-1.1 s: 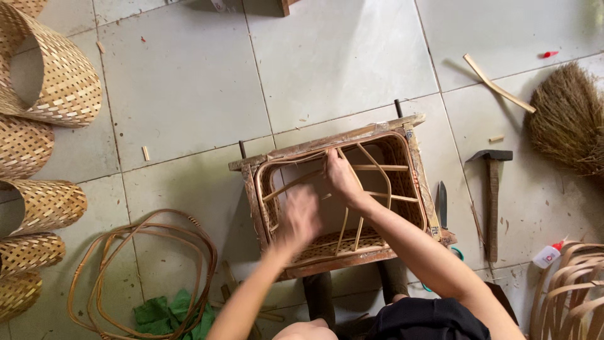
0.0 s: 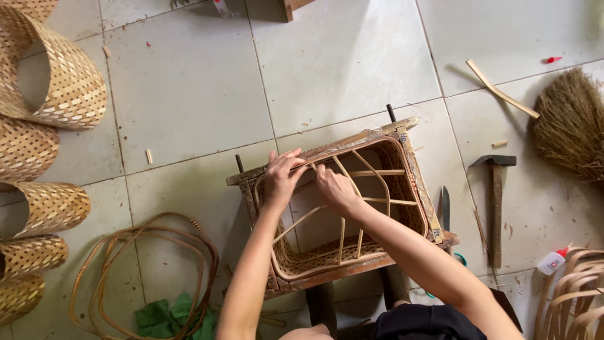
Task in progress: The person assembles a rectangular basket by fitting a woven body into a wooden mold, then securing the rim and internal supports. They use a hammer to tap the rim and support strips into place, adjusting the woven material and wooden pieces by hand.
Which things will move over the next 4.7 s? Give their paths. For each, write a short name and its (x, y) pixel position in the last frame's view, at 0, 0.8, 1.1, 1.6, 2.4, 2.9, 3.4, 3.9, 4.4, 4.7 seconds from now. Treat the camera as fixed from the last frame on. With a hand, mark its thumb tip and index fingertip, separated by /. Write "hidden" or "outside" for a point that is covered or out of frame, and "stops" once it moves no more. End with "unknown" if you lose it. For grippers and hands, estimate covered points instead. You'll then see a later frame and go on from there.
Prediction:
wooden mold with rectangular woven basket: (338, 206) (326, 220) (337, 217) (337, 219) (343, 203) (347, 202) (347, 203) (346, 203) (341, 207) (343, 200)
pale bamboo support strip: (498, 93) (498, 93) (498, 93) (502, 88) (324, 216) (323, 219) (330, 220) (328, 220) (323, 205) (323, 205)
pale bamboo support strip: (360, 198) (341, 208) stops
wooden-handled hammer: (495, 198) (495, 198) (495, 198) (495, 198) (495, 198) (495, 198) (495, 198) (495, 198) (500, 196) (498, 182)
left hand: (302, 168)/(299, 164) (277, 179)/(276, 174) (274, 189)/(271, 185) (276, 190)/(273, 186) (291, 166)/(287, 165) (291, 166)/(288, 164) (292, 167)/(288, 164) (291, 166)/(288, 164) (258, 189)/(233, 181) (257, 185)/(252, 182)
right hand: (322, 180)/(323, 175) (315, 157)/(306, 143) (495, 114)/(493, 113) (513, 108)/(516, 108) (304, 157)/(303, 157) (302, 167)/(304, 168) (309, 175)/(311, 173) (306, 177)/(306, 172) (479, 174)/(503, 160) (486, 178)/(504, 172)

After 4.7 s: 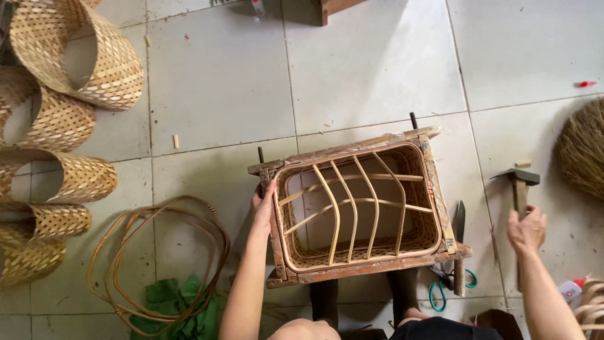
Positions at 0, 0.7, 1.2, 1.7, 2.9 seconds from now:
wooden-handled hammer: (520, 208) (333, 183) (349, 176) (365, 177) (462, 200)
right hand: (507, 203)/(527, 198) (336, 184)/(321, 159) (353, 181)/(339, 157) (368, 184)/(356, 159) (459, 208)/(465, 182)

